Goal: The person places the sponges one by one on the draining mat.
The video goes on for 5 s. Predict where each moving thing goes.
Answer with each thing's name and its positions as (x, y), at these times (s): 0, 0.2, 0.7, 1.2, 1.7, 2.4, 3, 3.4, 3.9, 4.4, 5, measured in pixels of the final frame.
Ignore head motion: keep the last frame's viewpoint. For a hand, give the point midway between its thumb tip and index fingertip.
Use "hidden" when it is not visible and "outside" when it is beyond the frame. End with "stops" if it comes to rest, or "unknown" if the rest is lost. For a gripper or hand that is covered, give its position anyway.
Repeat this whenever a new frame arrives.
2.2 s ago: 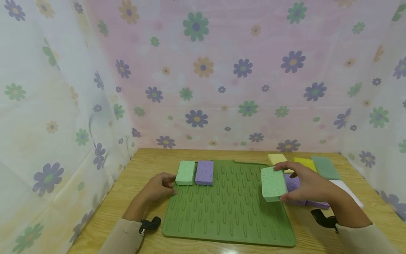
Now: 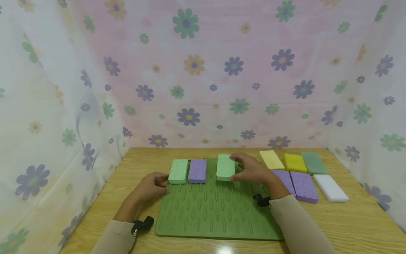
light green sponge: (225, 167) (222, 167) (218, 168) stops
right hand: (233, 168) (230, 168) (225, 169) (224, 170) (224, 171) (224, 170) (230, 168) (238, 169) (252, 170) (274, 170) (308, 166)

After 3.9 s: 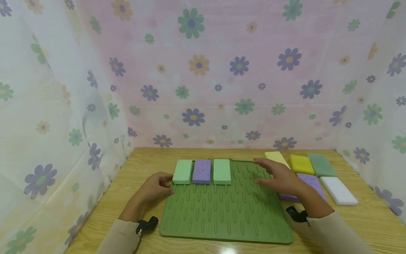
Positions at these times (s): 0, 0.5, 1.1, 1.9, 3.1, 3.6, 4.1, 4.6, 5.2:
white sponge: (339, 190) (339, 190) (339, 190) (338, 191) (340, 189) (341, 184) (336, 175) (314, 167) (292, 162)
right hand: (258, 171) (280, 171) (315, 168) (336, 181) (343, 182) (339, 175) (333, 167) (311, 160) (293, 156)

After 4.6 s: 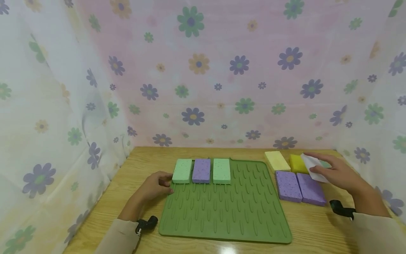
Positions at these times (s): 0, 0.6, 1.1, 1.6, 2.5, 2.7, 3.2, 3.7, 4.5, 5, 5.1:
white sponge: (314, 167) (292, 162) (278, 161) (274, 159) (253, 164) (249, 164) (244, 167) (243, 171) stops
right hand: (311, 160) (293, 156) (278, 157) (274, 158) (258, 164) (255, 165) (250, 169) (248, 172) (247, 174) stops

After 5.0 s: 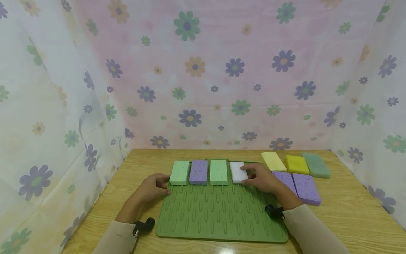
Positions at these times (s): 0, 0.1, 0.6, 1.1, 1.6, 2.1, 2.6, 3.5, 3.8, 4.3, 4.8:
right hand: (244, 176) (244, 176) (244, 176) (245, 174) (255, 172) (271, 175) (286, 177) (303, 182) (304, 184) stops

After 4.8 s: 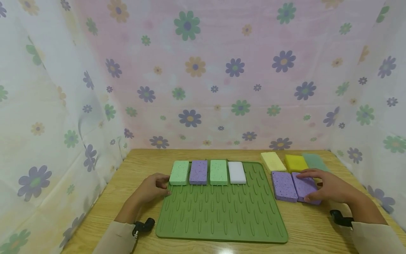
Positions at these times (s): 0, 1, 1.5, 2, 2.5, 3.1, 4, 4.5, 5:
purple sponge: (306, 188) (302, 181) (288, 176) (279, 173) (267, 171) (259, 172) (256, 173) stops
right hand: (306, 187) (302, 181) (288, 176) (279, 173) (268, 172) (261, 174) (258, 173) stops

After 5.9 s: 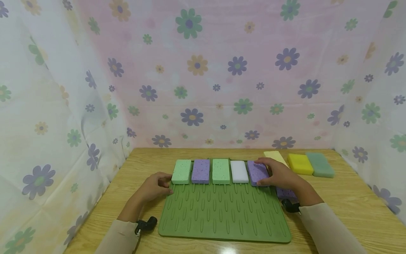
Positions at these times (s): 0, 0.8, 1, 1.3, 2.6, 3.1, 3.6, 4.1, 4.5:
purple sponge: (285, 193) (285, 193) (285, 193) (285, 193) (287, 186) (286, 185) (281, 183) (260, 185) (236, 188)
right hand: (260, 173) (264, 173) (267, 175) (270, 176) (286, 183) (287, 183) (281, 181) (259, 184) (234, 188)

